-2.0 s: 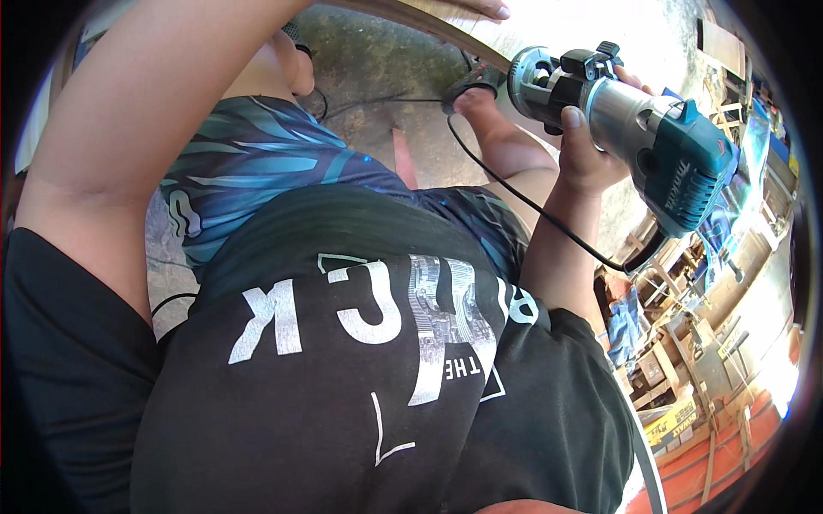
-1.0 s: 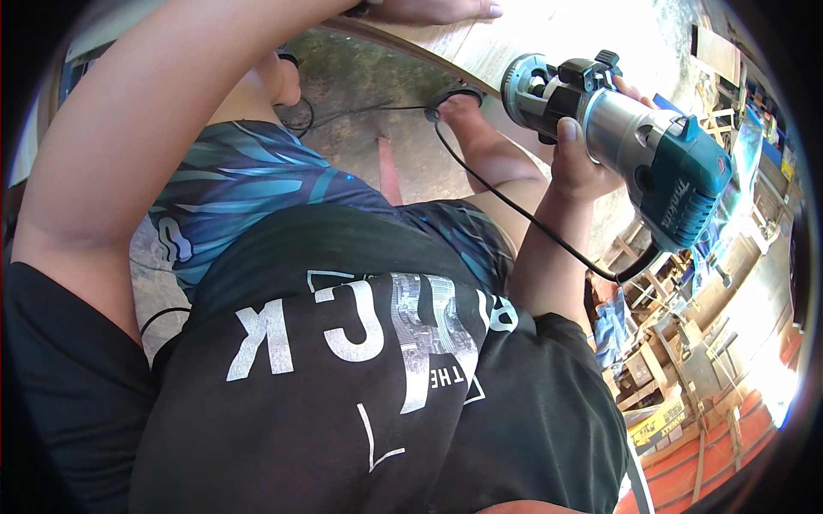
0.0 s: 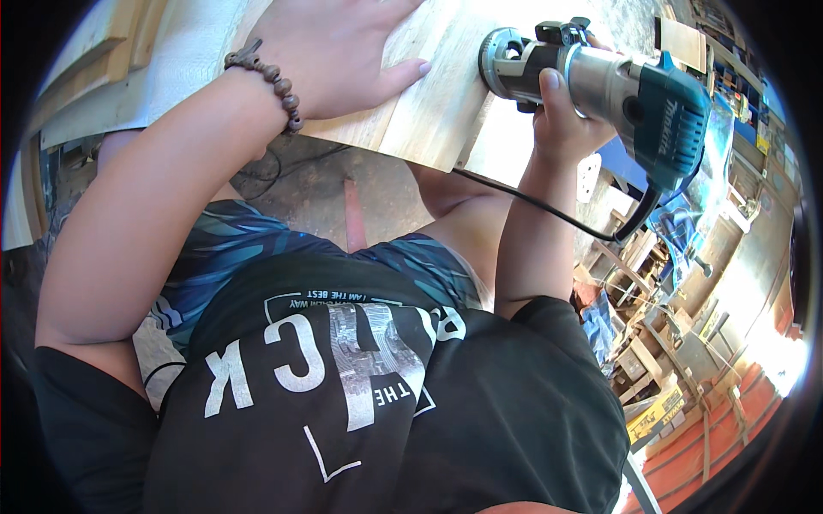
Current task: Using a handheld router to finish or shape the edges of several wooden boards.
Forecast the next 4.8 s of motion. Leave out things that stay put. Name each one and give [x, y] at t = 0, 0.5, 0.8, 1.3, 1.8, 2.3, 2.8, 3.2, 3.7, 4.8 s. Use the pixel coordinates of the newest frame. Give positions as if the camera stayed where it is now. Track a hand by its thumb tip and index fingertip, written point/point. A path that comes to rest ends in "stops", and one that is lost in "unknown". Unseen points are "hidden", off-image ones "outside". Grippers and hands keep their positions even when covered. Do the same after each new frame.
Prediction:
teal and silver handheld router: [599, 87] [625, 35] [638, 16] outside outside [681, 118] [619, 261] [607, 250] [604, 243] [613, 253]
laminated wooden board: [418, 90] [415, 25] outside outside outside outside outside [467, 25] [444, 52] [358, 5]
left hand: [413, 52]/outside [405, 67]/outside [403, 86]/outside [396, 107]/outside [385, 100]/outside [370, 76]/outside [347, 143]/[423, 71] [428, 140]/[465, 109] [511, 57]/[521, 36] unknown
right hand: [542, 71]/[608, 47] [571, 13]/[628, 5] outside outside unknown

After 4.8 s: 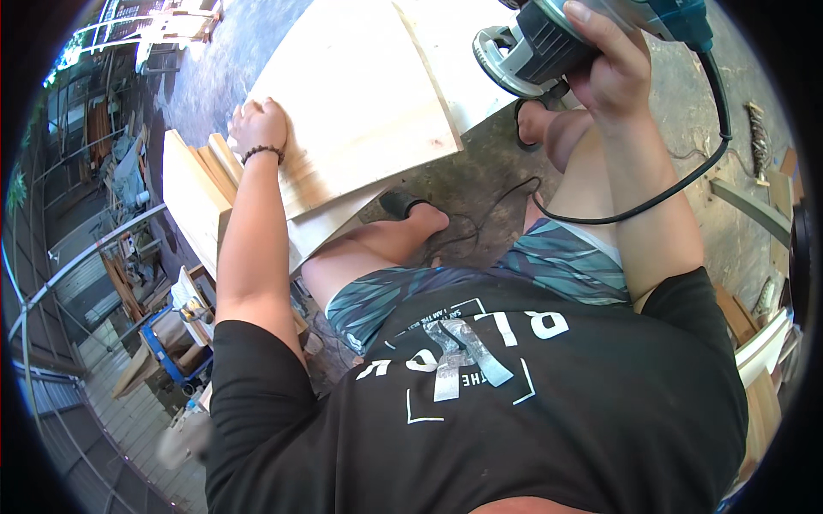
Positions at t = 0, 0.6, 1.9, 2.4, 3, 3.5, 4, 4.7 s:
teal and silver handheld router: [585, 23] [513, 81] [447, 127] [444, 117] [424, 82] [397, 46] [378, 26] outside
laminated wooden board: [358, 116] [380, 133] hidden hidden [380, 178] [374, 177] [372, 178] [359, 170]
left hand: [271, 96]/[257, 98] [322, 96]/[288, 91] unknown
right hand: [577, 13]/outside [484, 131]/[465, 45] [447, 172]/[408, 80] [443, 162]/[411, 70] [418, 120]/[387, 40] [396, 82]/[361, 13] [381, 60]/[343, 6] [350, 16]/outside

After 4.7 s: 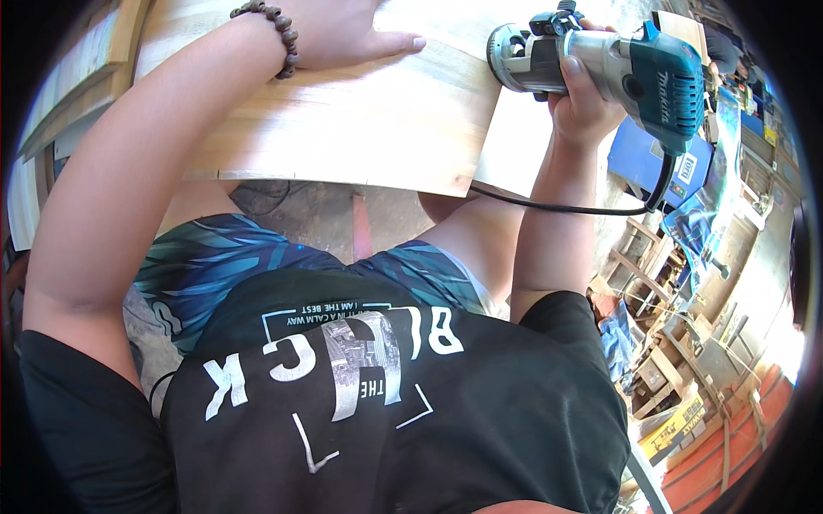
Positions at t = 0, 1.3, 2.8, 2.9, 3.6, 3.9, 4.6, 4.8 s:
teal and silver handheld router: [598, 66] [583, 91] [558, 152] [558, 150] [544, 207] [537, 220] [567, 246] [563, 239]
laminated wooden board: [347, 93] [366, 71] [368, 96] [366, 98] [340, 114] [339, 113] [368, 72] [371, 52]
left hand: [409, 31]/outside [387, 26]/outside [403, 22]/outside [403, 22]/outside [406, 20]/outside [406, 19]/outside [386, 0]/outside [395, 54]/[424, 1]
right hand: [570, 57]/[607, 29] [618, 69]/[640, 53] [498, 161]/[545, 101] [499, 161]/[546, 101] [490, 214]/[561, 154] [480, 228]/[556, 172] [549, 238]/[588, 220] [539, 233]/[574, 209]

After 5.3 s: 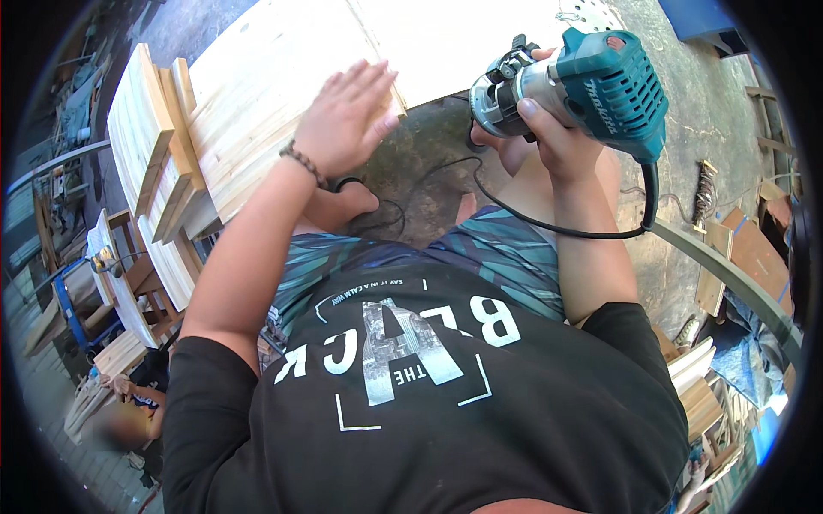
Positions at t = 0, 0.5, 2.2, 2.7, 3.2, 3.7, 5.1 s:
teal and silver handheld router: [562, 90] [244, 169] hidden [314, 88] [308, 345] outside outside
laminated wooden board: [289, 96] [318, 96] [321, 121] [344, 77] [268, 105] [194, 220] [254, 116]
left hand: [389, 114]/[392, 70] [273, 64]/[244, 46] [274, 67]/[242, 58] [273, 67]/[241, 57] [257, 187]/[222, 188] [376, 280]/[335, 222] [267, 214]/[245, 201]
right hand: [517, 107]/[544, 56] [451, 119]/[449, 57] unknown

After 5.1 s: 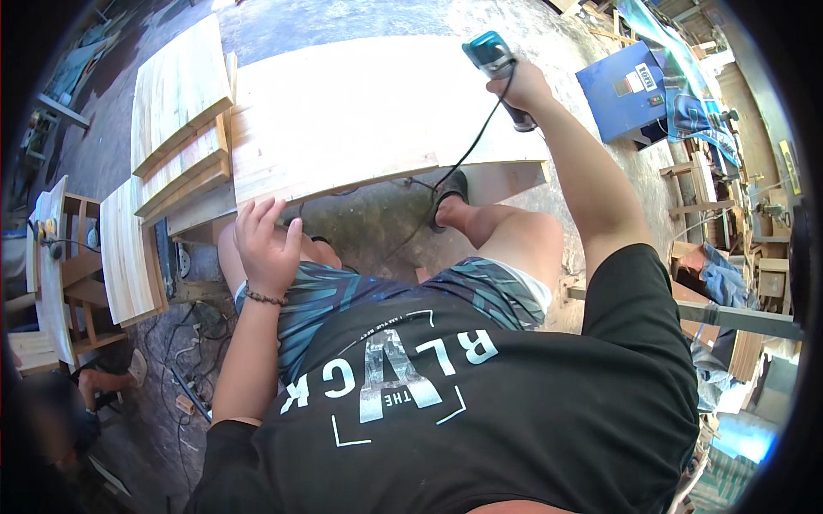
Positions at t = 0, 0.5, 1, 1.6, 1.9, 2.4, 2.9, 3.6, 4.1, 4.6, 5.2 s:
teal and silver handheld router: [502, 77] [489, 91] [478, 100] [469, 98] [484, 102] [476, 110] stops
laminated wooden board: [334, 128] [339, 130] [338, 132] [335, 126] [331, 131] [335, 148] [338, 173] [335, 120] [335, 132] [347, 139] [359, 117]
left hand: [297, 223]/[283, 202] [288, 217]/[277, 195] [287, 213]/[275, 194] [283, 211]/[269, 194] [260, 199]/[240, 191] [255, 222]/[259, 207] [220, 226]/[222, 220] [211, 151]/[218, 141] [222, 167]/[226, 160] [282, 187]/[254, 165] [303, 180]/[269, 164]
right hand: [492, 87]/[502, 70] [492, 96]/[484, 81] [477, 112]/[469, 82] [478, 114]/[460, 88] [451, 108]/[450, 79] [456, 158]/[465, 143] [484, 135]/[504, 105] [472, 85]/[458, 79] [490, 105]/[483, 89] [494, 116]/[483, 93] [495, 85]/[481, 76]

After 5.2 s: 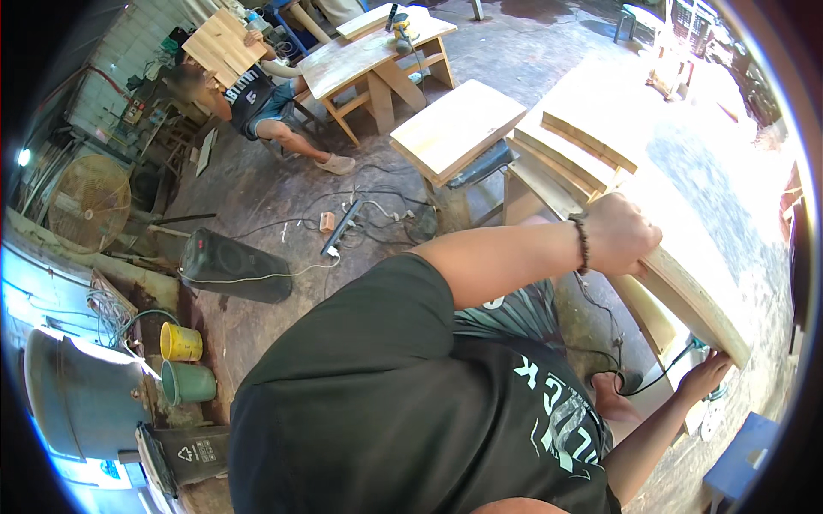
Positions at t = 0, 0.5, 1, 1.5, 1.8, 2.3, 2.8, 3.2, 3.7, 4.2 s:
laminated wooden board: [682, 285] [673, 277] [631, 302] [644, 274] [644, 278] [649, 255] [652, 250] [648, 257] stops
left hand: [637, 275]/[637, 245] [618, 281]/[608, 261] [595, 288]/[578, 292] [605, 244]/[606, 240] [584, 301]/[596, 270] [588, 277]/[598, 244] [592, 300]/[603, 256] [586, 327]/[622, 298] [579, 322]/[610, 290] [585, 329]/[611, 292]
right hand: [730, 357]/[730, 342] [682, 354]/[685, 344] [634, 358]/[630, 357] [658, 353]/[668, 335] [618, 369]/[651, 353] [632, 347]/[660, 334] [621, 345]/[655, 325] [596, 344]/[631, 310] [602, 349]/[634, 316] [603, 361]/[641, 336]

